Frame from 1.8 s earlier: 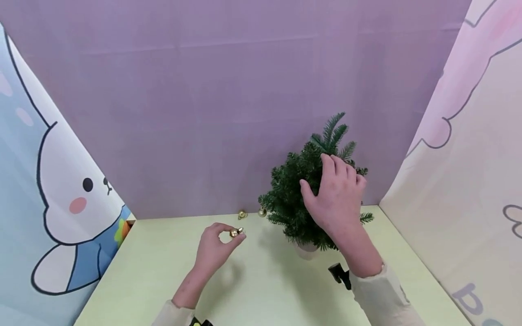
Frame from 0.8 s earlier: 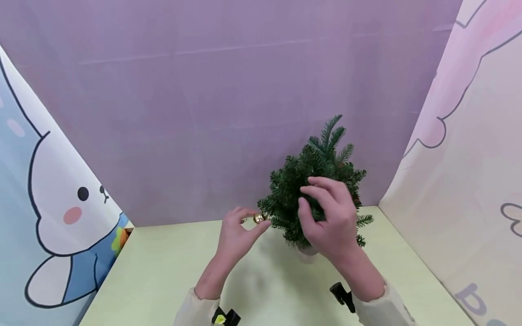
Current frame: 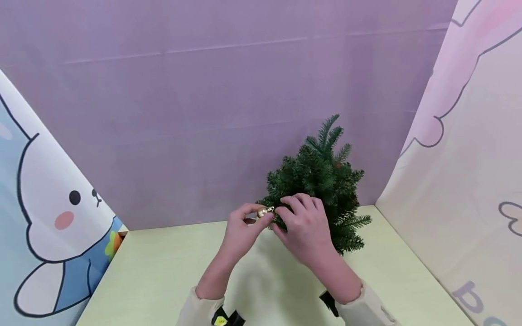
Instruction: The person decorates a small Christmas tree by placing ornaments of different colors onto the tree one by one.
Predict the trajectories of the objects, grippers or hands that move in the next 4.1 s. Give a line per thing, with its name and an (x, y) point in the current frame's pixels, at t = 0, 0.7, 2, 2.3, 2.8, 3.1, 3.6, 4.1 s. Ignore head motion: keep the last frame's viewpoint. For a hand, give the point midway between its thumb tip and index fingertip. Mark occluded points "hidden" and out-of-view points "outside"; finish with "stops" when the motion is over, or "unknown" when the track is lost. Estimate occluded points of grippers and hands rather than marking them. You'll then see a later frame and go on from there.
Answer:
small gold ball ornament: (262, 214) (267, 227) (282, 222) (283, 218) (286, 225) stops
left hand: (268, 213) (273, 225) (279, 204) (279, 200) (280, 207) (280, 210) (276, 211) (243, 223)
right hand: (272, 218) (286, 219) (285, 203) (287, 202) (290, 195) (316, 174) (342, 159) (349, 147)

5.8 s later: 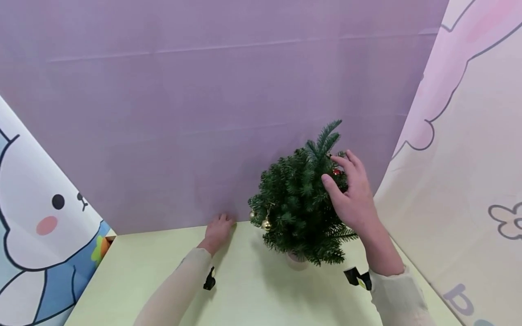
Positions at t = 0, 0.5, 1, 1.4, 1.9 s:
small gold ball ornament: (224, 220) (218, 225) (212, 231) (208, 232) (208, 234)
left hand: (228, 226) (217, 231) (209, 233) (204, 236) (208, 238)

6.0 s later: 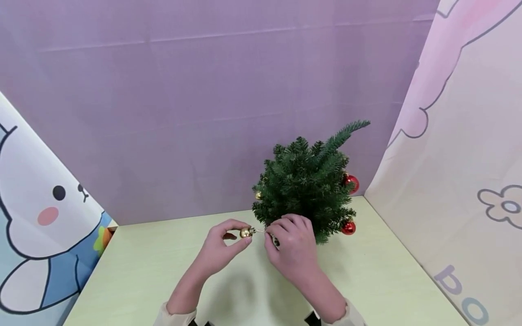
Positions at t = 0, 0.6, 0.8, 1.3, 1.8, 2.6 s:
small gold ball ornament: (245, 233) (256, 248) (259, 237) stops
left hand: (250, 234) (259, 234) (261, 231) (260, 225) stops
right hand: (266, 233) (260, 230) (261, 226) (267, 223) stops

